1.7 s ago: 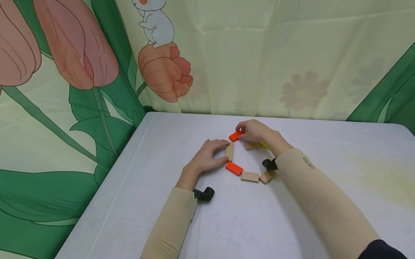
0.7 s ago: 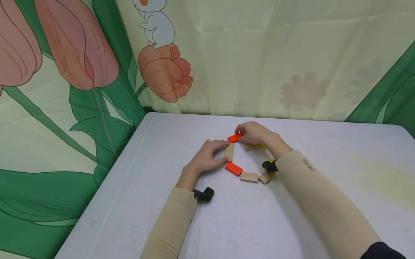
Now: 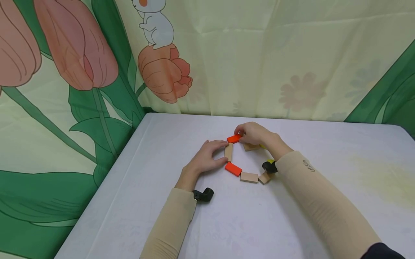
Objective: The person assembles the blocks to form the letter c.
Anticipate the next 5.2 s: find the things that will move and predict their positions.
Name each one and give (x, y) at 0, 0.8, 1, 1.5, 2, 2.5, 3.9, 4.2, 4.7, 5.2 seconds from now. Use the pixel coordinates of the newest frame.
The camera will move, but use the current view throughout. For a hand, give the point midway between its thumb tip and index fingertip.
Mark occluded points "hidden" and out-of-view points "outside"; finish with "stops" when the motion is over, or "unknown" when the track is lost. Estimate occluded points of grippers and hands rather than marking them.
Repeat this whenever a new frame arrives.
plain wooden block: (252, 147) (252, 147) (252, 147) (252, 147) (252, 147) (252, 147) (251, 145) (251, 141) (250, 135) (249, 134)
right hand: (240, 138) (242, 135) (243, 133) (248, 134) (252, 138) (254, 144) (256, 146) (255, 141) (254, 135) (253, 135)

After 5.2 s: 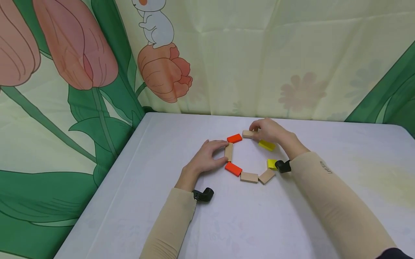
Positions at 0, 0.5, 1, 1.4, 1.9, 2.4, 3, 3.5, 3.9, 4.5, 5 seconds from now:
right hand: (253, 135) (253, 137) (252, 137) (252, 137) (252, 137) (254, 137) (258, 134) (264, 136) (266, 140) (270, 146) (271, 147)

